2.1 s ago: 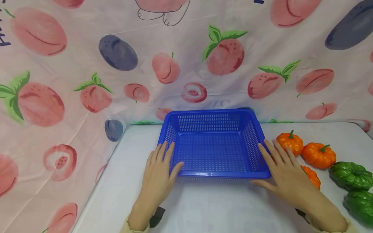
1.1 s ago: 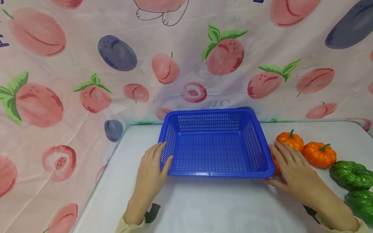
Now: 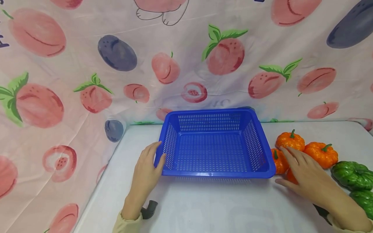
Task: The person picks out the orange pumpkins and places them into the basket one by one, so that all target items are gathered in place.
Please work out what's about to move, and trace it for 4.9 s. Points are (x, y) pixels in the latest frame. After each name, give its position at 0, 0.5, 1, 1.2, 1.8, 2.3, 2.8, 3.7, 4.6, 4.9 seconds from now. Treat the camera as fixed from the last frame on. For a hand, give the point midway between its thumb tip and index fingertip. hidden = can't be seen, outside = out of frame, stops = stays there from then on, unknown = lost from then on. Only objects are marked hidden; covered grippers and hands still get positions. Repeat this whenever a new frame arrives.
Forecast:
small orange pumpkin: (292, 177) (292, 177) (292, 177) (298, 178) (299, 178) (299, 178) (300, 174) (301, 165) (291, 150) (287, 148)
right hand: (277, 164) (284, 167) (290, 172) (292, 174) (293, 174) (293, 174) (293, 169) (294, 160) (283, 148) (278, 145)

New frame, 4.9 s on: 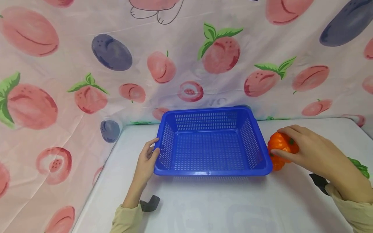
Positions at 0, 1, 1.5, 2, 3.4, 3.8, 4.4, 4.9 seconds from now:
small orange pumpkin: (283, 145) (261, 137) (249, 136) (238, 135) (220, 134) (216, 135) (209, 134) (202, 133)
right hand: (274, 143) (253, 135) (242, 134) (232, 134) (215, 134) (211, 135) (204, 134) (197, 132)

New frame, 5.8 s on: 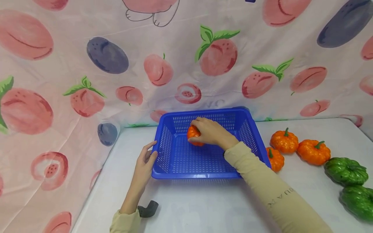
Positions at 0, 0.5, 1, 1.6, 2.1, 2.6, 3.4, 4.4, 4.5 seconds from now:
right hand: (191, 134) (191, 133) (191, 134) (190, 135) (190, 135) (189, 135) (193, 129) (199, 127) (199, 128)

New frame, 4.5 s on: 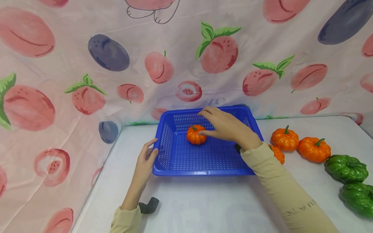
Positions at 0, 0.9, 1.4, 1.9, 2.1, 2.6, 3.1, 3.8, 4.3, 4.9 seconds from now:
right hand: (200, 125) (210, 128) (218, 130) (223, 131) (224, 132) (230, 133) (238, 134) (245, 138) (249, 140) (256, 143)

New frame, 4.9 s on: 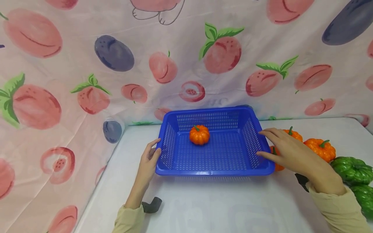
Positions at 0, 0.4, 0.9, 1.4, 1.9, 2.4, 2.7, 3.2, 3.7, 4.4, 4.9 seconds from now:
small orange pumpkin: (277, 161) (277, 161) (277, 161) (277, 161) (277, 161) (277, 161) (277, 161) (274, 160) (275, 160) (277, 159) (277, 153)
right hand: (259, 144) (263, 145) (266, 145) (270, 146) (274, 149) (274, 152) (272, 154) (272, 156) (272, 156) (275, 155) (276, 150)

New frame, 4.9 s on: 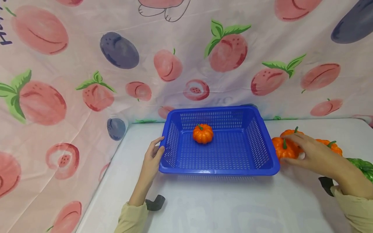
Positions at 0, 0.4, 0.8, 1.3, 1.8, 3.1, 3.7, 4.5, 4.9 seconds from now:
small orange pumpkin: (284, 150) (286, 148) (288, 145) (290, 142) (289, 138) (268, 130) (256, 128) (244, 127) (240, 127)
right hand: (282, 150) (283, 148) (285, 146) (289, 143) (289, 140) (267, 132) (255, 130) (243, 129) (238, 127)

